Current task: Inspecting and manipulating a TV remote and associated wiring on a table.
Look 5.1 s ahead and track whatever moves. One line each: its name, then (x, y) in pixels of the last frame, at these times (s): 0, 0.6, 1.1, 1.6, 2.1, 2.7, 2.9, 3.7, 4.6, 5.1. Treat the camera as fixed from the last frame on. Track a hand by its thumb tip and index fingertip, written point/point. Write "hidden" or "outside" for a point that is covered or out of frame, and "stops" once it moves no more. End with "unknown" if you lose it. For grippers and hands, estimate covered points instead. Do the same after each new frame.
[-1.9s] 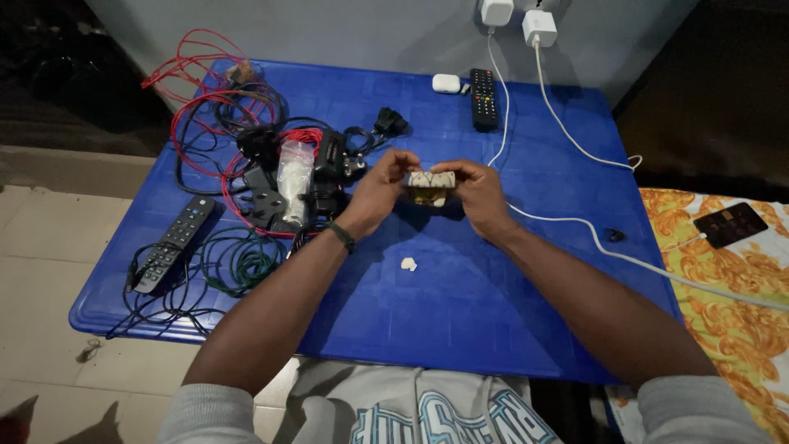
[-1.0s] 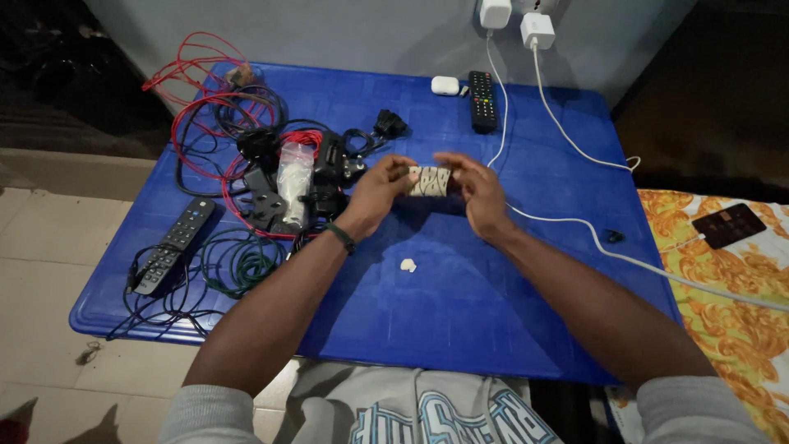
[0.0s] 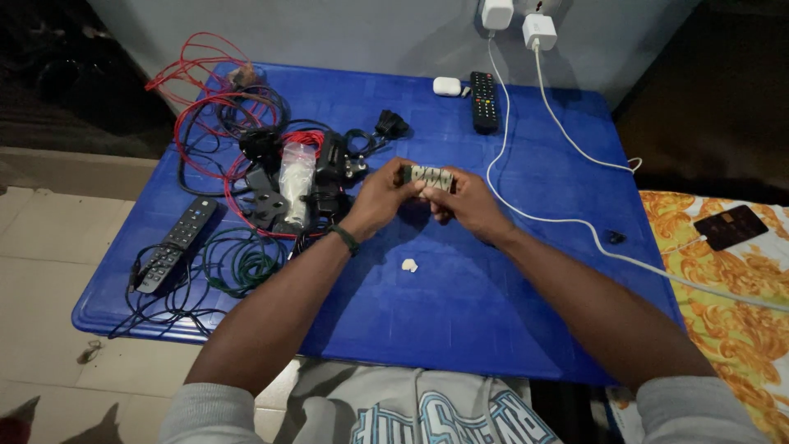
small device with a white and black patterned cover: (429, 179) (429, 181) (430, 181) (427, 185) (427, 184) (428, 183) (428, 183) (427, 195) (427, 192) (432, 181)
right hand: (428, 188)/(425, 189) (426, 190)/(428, 195) (431, 182)/(428, 187) (428, 185)/(426, 197) (427, 185)/(426, 196) (427, 182)/(425, 194) (427, 181)/(426, 193) (431, 178)/(427, 190) stops

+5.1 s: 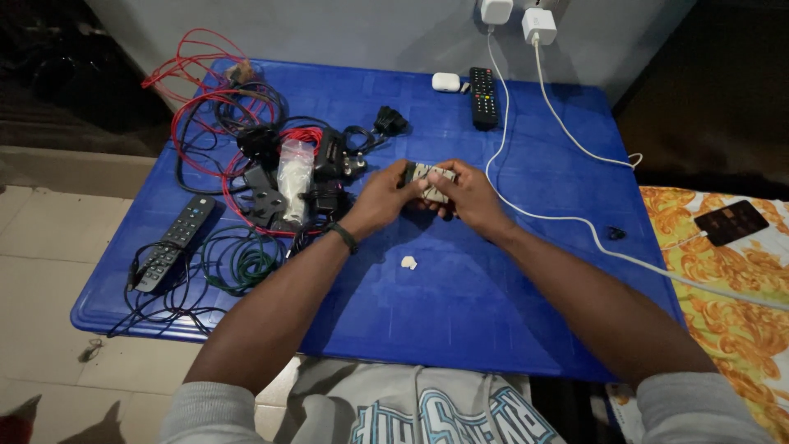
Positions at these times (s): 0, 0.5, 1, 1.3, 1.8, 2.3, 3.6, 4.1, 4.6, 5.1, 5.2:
left hand: (425, 180)/(423, 180) (433, 197)/(423, 175) stops

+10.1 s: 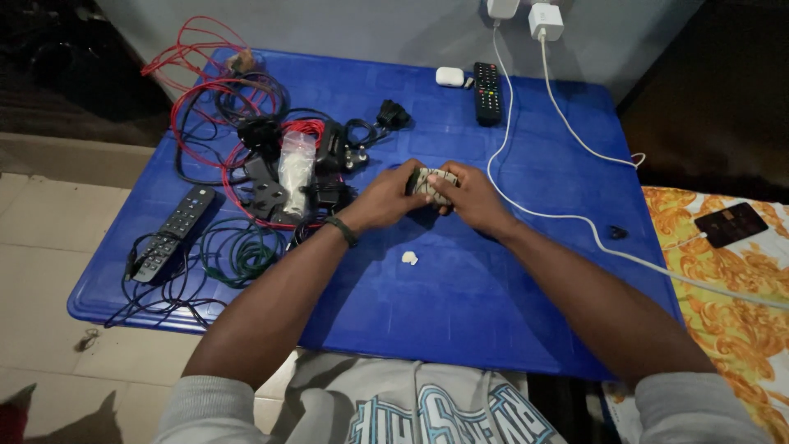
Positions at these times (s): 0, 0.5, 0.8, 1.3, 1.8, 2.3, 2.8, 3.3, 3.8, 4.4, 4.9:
left hand: (431, 196)/(426, 175) (431, 197)/(424, 176) (430, 198)/(423, 176) (429, 198)/(424, 175) (429, 198)/(423, 174) (431, 193)/(423, 168) (433, 195)/(427, 145) (433, 193)/(426, 146) (430, 192)/(427, 149) (431, 193)/(426, 151) (432, 188)/(425, 161)
right hand: (431, 177)/(431, 188) (432, 179)/(431, 187) (431, 178)/(431, 188) (430, 179)/(430, 189) (431, 177)/(430, 186) (436, 170)/(433, 184) (436, 172)/(439, 159) (438, 175)/(432, 168) (436, 176)/(432, 167) (439, 176)/(432, 171) (437, 176)/(429, 173)

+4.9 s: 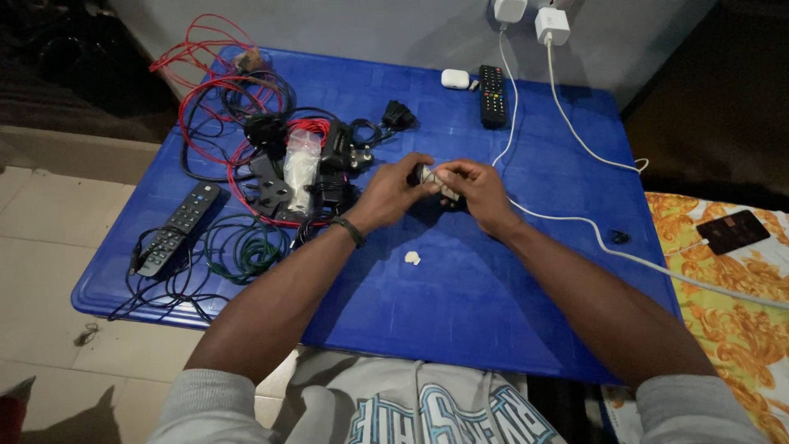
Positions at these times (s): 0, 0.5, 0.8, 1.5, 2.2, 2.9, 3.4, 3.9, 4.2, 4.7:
left hand: (436, 188)/(429, 160) (432, 183)/(427, 161) (435, 181)/(428, 167) (433, 183)/(426, 172) (432, 184)/(426, 174) (433, 187)/(427, 179) (432, 176)/(425, 173) (427, 168)/(424, 166) (425, 167)/(426, 167) (430, 172)/(428, 163)
right hand: (441, 175)/(434, 173) (438, 178)/(431, 173) (441, 175)/(434, 171) (436, 179)/(431, 177) (435, 181)/(430, 180) (432, 185)/(429, 184) (438, 174)/(434, 174) (437, 177)/(432, 176) (428, 189)/(429, 176) (439, 176)/(433, 184)

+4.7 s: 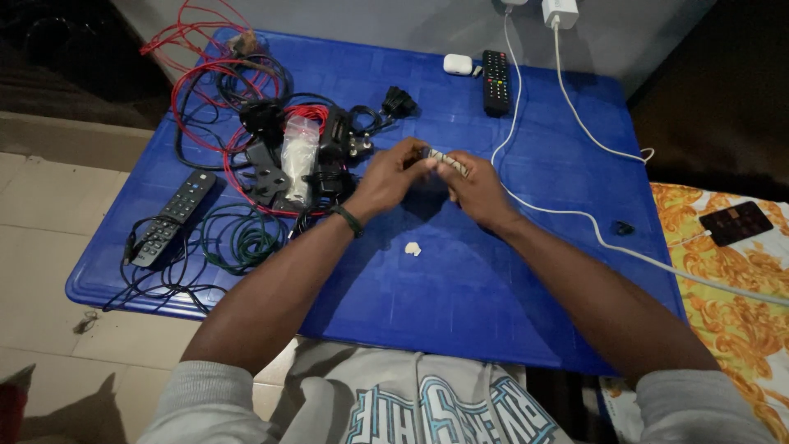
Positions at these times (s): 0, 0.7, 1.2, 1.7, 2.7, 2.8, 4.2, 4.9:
small device with a white and black patterned cover: (445, 162) (440, 168) (433, 174) (422, 173) (354, 143) (352, 146) (331, 153) (319, 163)
black power adapter with cord: (332, 181) (332, 181) (332, 181) (332, 181) (344, 165) (345, 166) (308, 172) (295, 188)
left hand: (432, 162)/(430, 152) (427, 156)/(427, 149) (422, 159)/(431, 145) (413, 155)/(428, 145) (345, 187)/(323, 140) (344, 188)/(327, 142) (318, 199)/(290, 146) (305, 216)/(274, 163)
right hand: (440, 166)/(434, 174) (448, 156)/(435, 175) (444, 161)/(427, 157) (425, 163)/(413, 160) (348, 156)/(350, 138) (350, 162)/(347, 143) (326, 175)/(325, 158) (315, 182)/(304, 169)

